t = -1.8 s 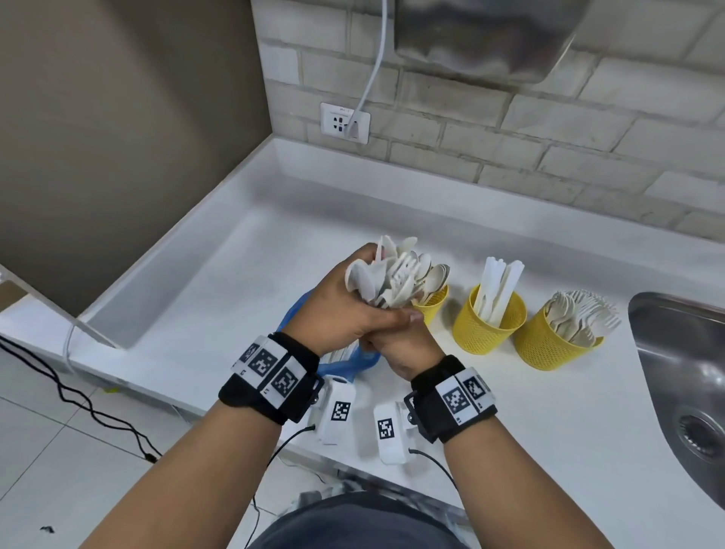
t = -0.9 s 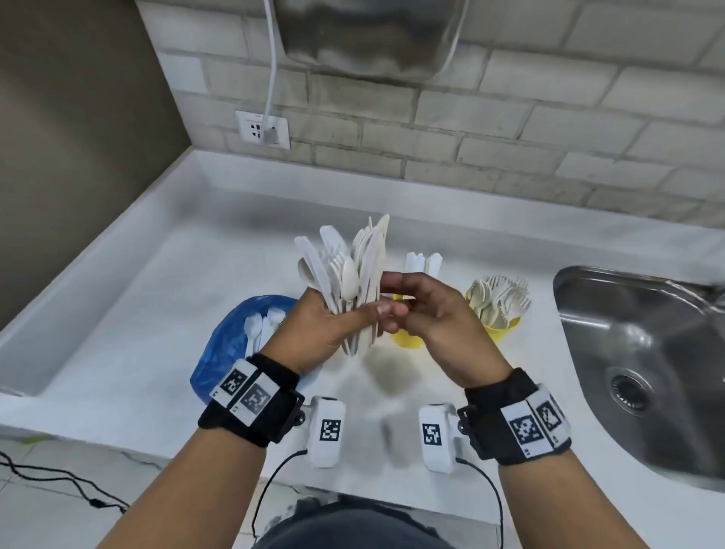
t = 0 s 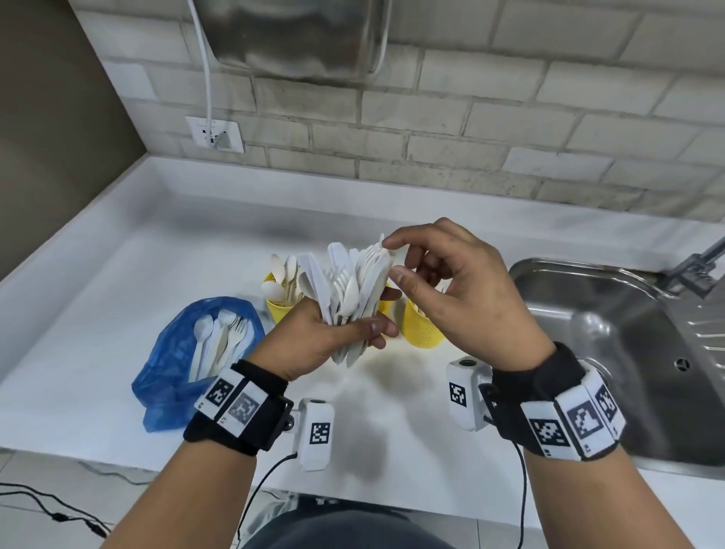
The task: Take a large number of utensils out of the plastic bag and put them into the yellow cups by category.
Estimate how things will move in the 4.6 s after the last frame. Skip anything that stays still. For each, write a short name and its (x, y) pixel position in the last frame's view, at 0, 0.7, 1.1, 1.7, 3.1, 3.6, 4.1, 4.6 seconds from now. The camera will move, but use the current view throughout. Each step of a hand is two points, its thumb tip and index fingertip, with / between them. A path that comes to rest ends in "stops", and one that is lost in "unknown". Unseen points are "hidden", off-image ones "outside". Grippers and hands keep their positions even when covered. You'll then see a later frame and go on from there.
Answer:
bunch of white plastic utensils: (349, 294) (380, 303) (383, 306) (395, 311) (393, 307) (403, 303) (399, 305) (395, 304)
bunch of white plastic knives: hidden (425, 285) (450, 277) (502, 265) (519, 274) (509, 274) (523, 269) (511, 270)
left hand: (378, 320)/(390, 304) (417, 331)/(429, 306) (419, 333)/(424, 318) (437, 340)/(446, 314) (429, 335)/(432, 327) (424, 329)/(434, 319) (431, 339)/(433, 317) (434, 332)/(428, 322)
right hand: (397, 270)/(386, 245) (446, 260)/(449, 261) (469, 248)/(462, 265) (461, 272)/(465, 279) (544, 234)/(526, 253) (463, 279)/(461, 268) (493, 262)/(496, 264) (505, 248)/(489, 264)

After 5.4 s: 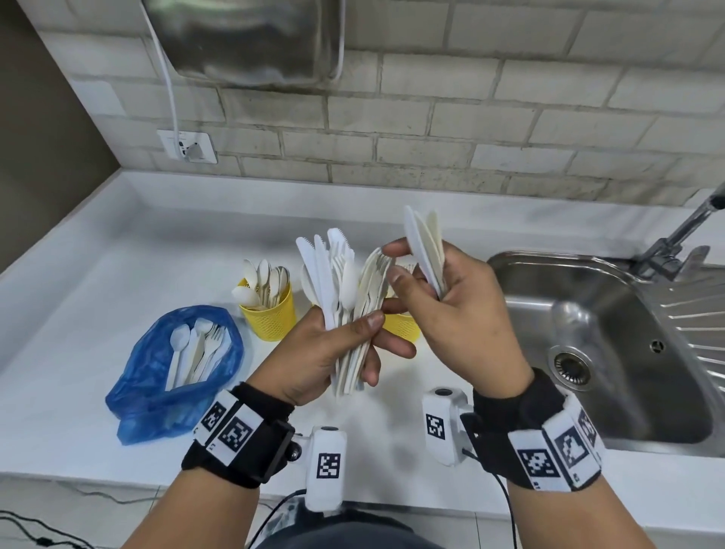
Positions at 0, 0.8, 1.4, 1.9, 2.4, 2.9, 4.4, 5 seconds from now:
bunch of white plastic utensils: (347, 301) (348, 315) (354, 312) (356, 309) (355, 304) (340, 306) (195, 308) (187, 313)
bunch of white plastic knives: (429, 255) (415, 240) (443, 253) (452, 244) (471, 257) (514, 195) (274, 199) (379, 221)
left hand: (381, 311)/(403, 299) (384, 339)/(400, 332) (380, 340)/(402, 336) (385, 334)/(403, 334) (379, 322)/(392, 309) (353, 319)/(343, 335) (200, 323)/(182, 328) (194, 328)/(157, 341)
right hand: (399, 268)/(391, 255) (401, 269)/(400, 267) (413, 265)/(409, 264) (414, 252)/(424, 264) (487, 227)/(457, 223) (496, 177)/(478, 194) (247, 204)/(243, 223) (400, 184)/(387, 186)

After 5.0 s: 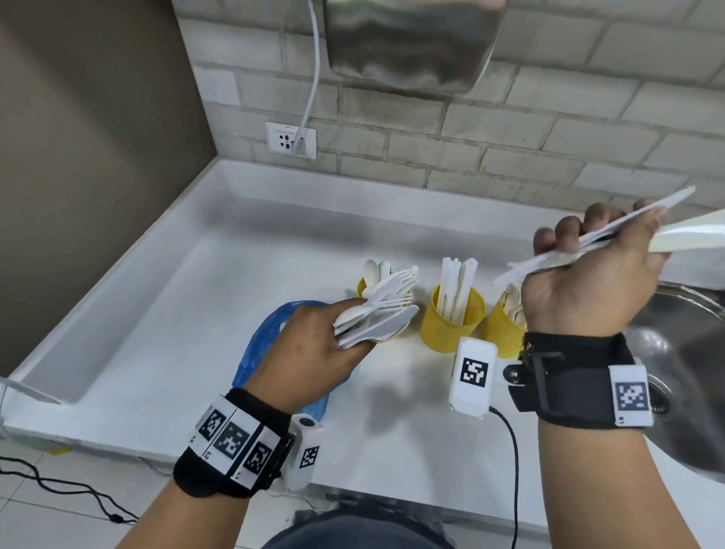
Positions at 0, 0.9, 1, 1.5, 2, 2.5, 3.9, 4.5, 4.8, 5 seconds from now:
bunch of white plastic utensils: (377, 314) (389, 323) (391, 324) (396, 327) (406, 308) (464, 308) (533, 310) (553, 307) (558, 305) (558, 300)
bunch of white plastic knives: (606, 241) (469, 258) (486, 250) (500, 237) (628, 252) (570, 266) (653, 266) (706, 265) outside outside
left hand: (375, 329)/(359, 340) (408, 345)/(386, 354) (409, 347)/(394, 352) (414, 352)/(401, 356) (427, 327)/(410, 334) (481, 322)/(468, 349) (550, 327)/(538, 338) (569, 330)/(571, 343) (552, 322)/(553, 319) (549, 318)/(545, 300)
right hand: (650, 207)/(625, 207) (425, 291)/(423, 292) (437, 278)/(433, 279) (452, 237)/(449, 255) (623, 220)/(600, 235) (515, 281)/(519, 278) (602, 272)/(606, 285) (683, 240)/(669, 257) outside outside

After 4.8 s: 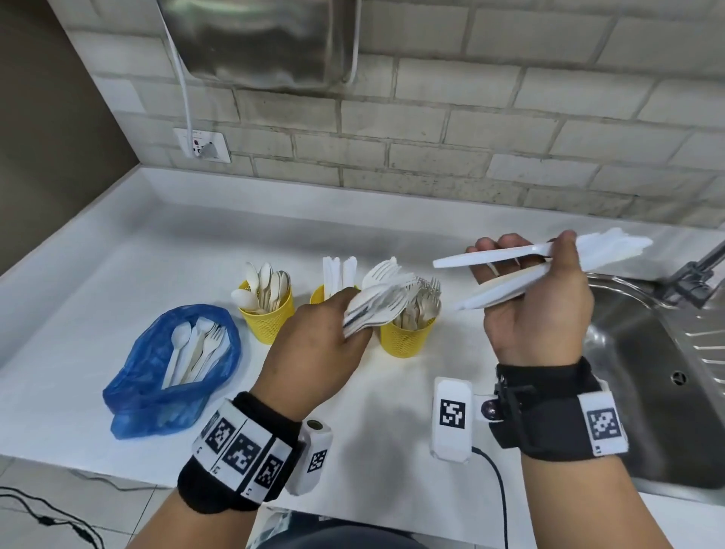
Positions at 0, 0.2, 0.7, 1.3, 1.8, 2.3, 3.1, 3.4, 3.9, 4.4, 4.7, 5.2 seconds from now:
bunch of white plastic utensils: (375, 303) (380, 298) (380, 300) (387, 315) (378, 309) (357, 299) (348, 295) (341, 289) (347, 291) (349, 313) (327, 319) (275, 308)
bunch of white plastic knives: (549, 263) (599, 255) (475, 259) (477, 246) (575, 243) (572, 259) (453, 246) (497, 236) (492, 255) (434, 263) (429, 280) (415, 262)
left hand: (370, 321)/(368, 319) (368, 317)/(369, 298) (378, 319)/(366, 330) (397, 335)/(393, 343) (400, 335)/(413, 332) (398, 317)/(420, 317) (377, 302)/(411, 307) (371, 292)/(398, 302) (379, 300)/(401, 302) (386, 322)/(406, 331) (362, 321)/(383, 324) (309, 302)/(330, 305)
right hand: (564, 231)/(533, 236) (619, 216)/(578, 227) (421, 282)/(418, 268) (421, 266)/(424, 270) (562, 211)/(546, 224) (563, 221)/(551, 234) (405, 250)/(412, 256) (453, 223)/(457, 237) (481, 226)/(465, 244) (395, 259)/(395, 279) (396, 271)/(392, 301) (386, 249)/(385, 283)

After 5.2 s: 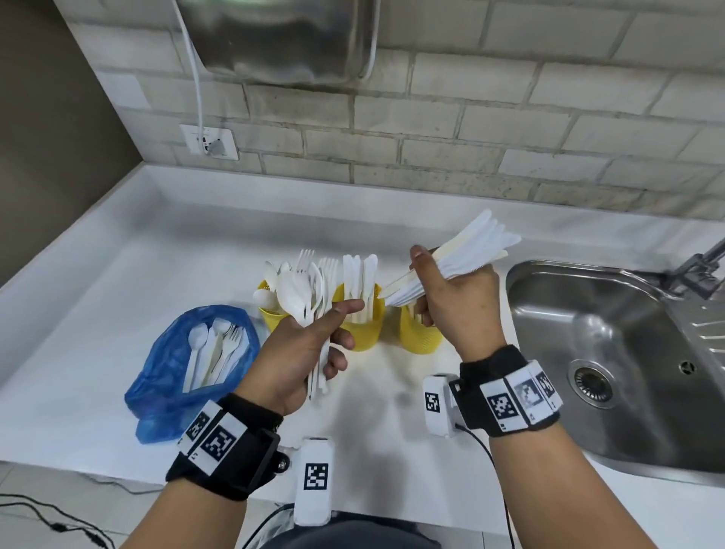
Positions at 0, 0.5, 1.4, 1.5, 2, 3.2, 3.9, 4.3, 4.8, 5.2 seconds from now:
bunch of white plastic utensils: (308, 308) (267, 294) (270, 292) (274, 292) (285, 290) (300, 288) (310, 298) (320, 304) (316, 309) (323, 314)
bunch of white plastic knives: (451, 260) (367, 264) hidden hidden hidden (345, 276) stops
bunch of white plastic forks: hidden hidden hidden hidden (336, 264) (400, 230) (412, 233) (381, 240) (487, 227) (394, 277)
left hand: (343, 302)/(362, 304) (299, 292)/(325, 301) (299, 295)/(324, 304) (304, 294)/(324, 299) (316, 293)/(344, 293) (337, 295)/(354, 328) (346, 316)/(349, 348) (354, 331)/(348, 359) (351, 328)/(351, 357) (352, 329)/(350, 351)
right hand: (420, 247)/(418, 281) (346, 264)/(367, 282) (302, 274)/(306, 265) (298, 279)/(311, 279) (343, 261)/(347, 259) (365, 230)/(359, 235) (371, 227)/(371, 234) (348, 239)/(341, 262) (476, 198)/(457, 224) (341, 298)/(352, 309)

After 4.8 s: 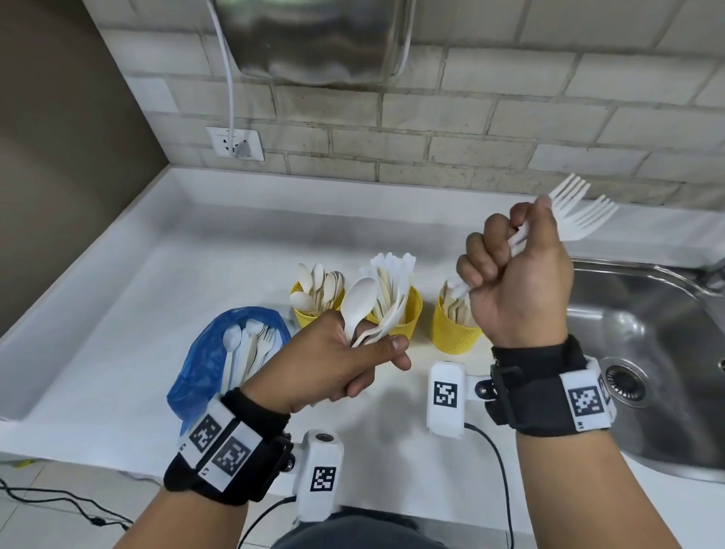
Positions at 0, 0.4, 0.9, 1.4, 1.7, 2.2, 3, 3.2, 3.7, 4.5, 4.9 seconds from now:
bunch of white plastic utensils: (367, 314) (373, 318) (371, 325) (348, 311) (355, 308) (361, 304) (361, 298) (364, 295) (364, 299) (333, 294) (289, 263)
bunch of white plastic forks: (544, 230) (449, 282) (490, 267) (515, 267) (488, 263) (464, 264) (463, 263) (446, 257) (422, 268) (412, 265) (460, 282)
left hand: (404, 333)/(403, 362) (402, 334)/(401, 356) (400, 344)/(371, 370) (380, 320)/(386, 342) (387, 320)/(385, 332) (388, 322)/(391, 329) (389, 306)/(393, 330) (385, 297)/(383, 319) (357, 281)/(383, 326) (344, 299)/(341, 284) (304, 266)/(290, 255)
right hand: (530, 200)/(513, 227) (397, 304)/(404, 314) (447, 259)/(425, 265) (483, 249)/(470, 263) (465, 233)/(458, 259) (428, 242)/(412, 242) (439, 237)/(436, 278) (405, 249)/(416, 287) (379, 270)/(380, 271) (376, 273)/(379, 246) (425, 284)/(431, 307)

